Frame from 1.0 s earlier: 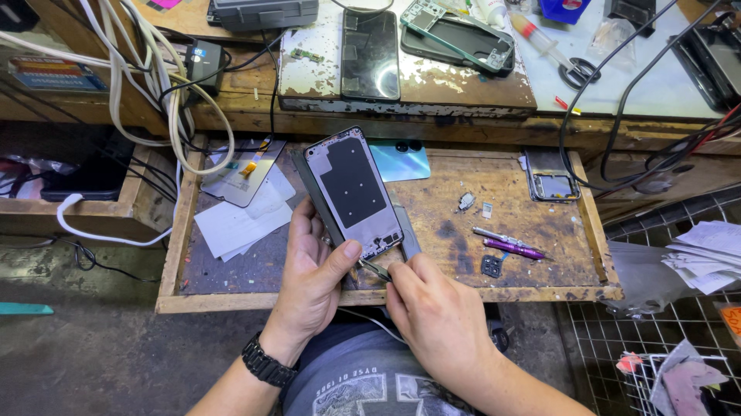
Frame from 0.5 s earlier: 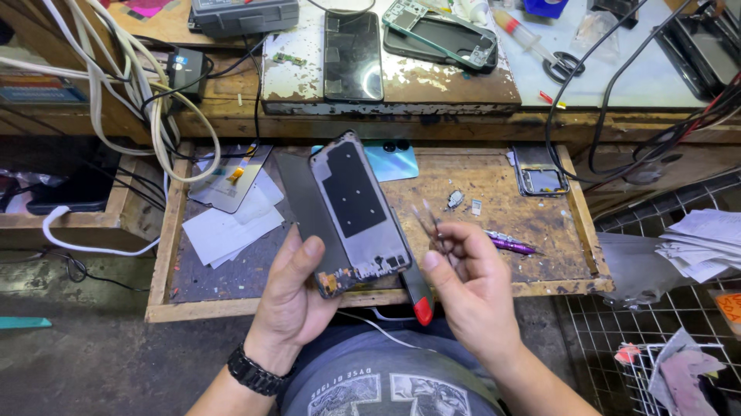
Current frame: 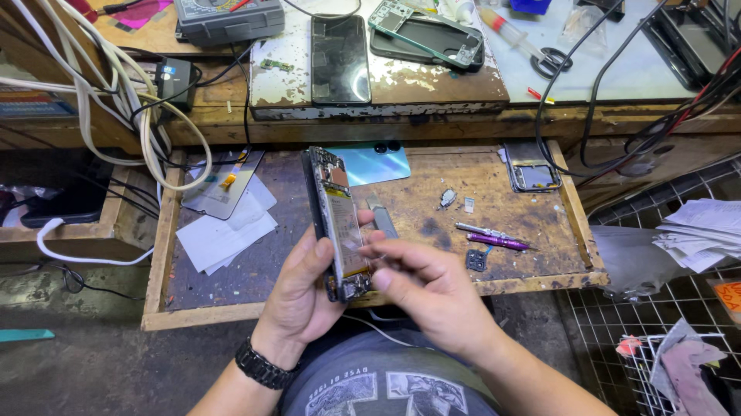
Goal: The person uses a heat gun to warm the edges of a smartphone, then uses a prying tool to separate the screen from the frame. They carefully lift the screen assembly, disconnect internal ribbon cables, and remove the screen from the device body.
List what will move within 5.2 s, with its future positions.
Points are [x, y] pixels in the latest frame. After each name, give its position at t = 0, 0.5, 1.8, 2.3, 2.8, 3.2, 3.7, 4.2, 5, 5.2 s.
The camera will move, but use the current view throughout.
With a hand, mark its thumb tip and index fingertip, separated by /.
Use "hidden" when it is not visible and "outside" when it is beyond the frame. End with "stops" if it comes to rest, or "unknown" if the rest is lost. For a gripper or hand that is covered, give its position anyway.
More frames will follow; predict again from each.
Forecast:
disassembled smartphone with loose screen: [338, 225] [329, 225] [341, 235] [345, 238] [347, 238] [349, 242] [352, 244] [364, 233] stops
black curved tweezers: [380, 259] [402, 290] [381, 303] [383, 310] [383, 311] [382, 309] [389, 311] [416, 276] [419, 250] [427, 244]
left hand: [324, 242]/[354, 209] [283, 236]/[351, 202] [290, 232]/[372, 215] [293, 231]/[381, 220] [295, 231]/[382, 221] [298, 234]/[382, 225] [306, 241]/[381, 226] [381, 262]/[351, 200] [355, 264]/[335, 204] [359, 263]/[338, 204]
right hand: [385, 276]/[372, 249] [416, 307]/[410, 277] [405, 325]/[390, 294] [410, 330]/[388, 295] [410, 329]/[390, 296] [409, 326]/[386, 299] [419, 324]/[400, 305] [403, 293]/[408, 264] [409, 266]/[408, 239] [425, 261]/[421, 234]

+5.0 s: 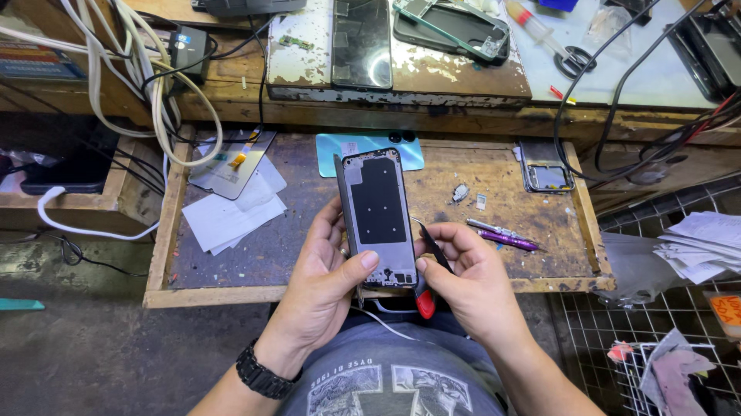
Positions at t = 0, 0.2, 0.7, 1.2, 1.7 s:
disassembled smartphone with loose screen: [379, 220] [380, 221] [394, 223] [398, 224] [409, 230]
black curved tweezers: [434, 247] [444, 242] [402, 277] hidden hidden
left hand: [373, 258]/[353, 195] [377, 258]/[355, 195] [393, 269]/[366, 194] [396, 273]/[368, 197] [403, 285]/[378, 201]
right hand: [422, 263]/[423, 236] [440, 259]/[437, 232] [417, 314]/[397, 278] [417, 312]/[399, 275] [414, 307]/[402, 288]

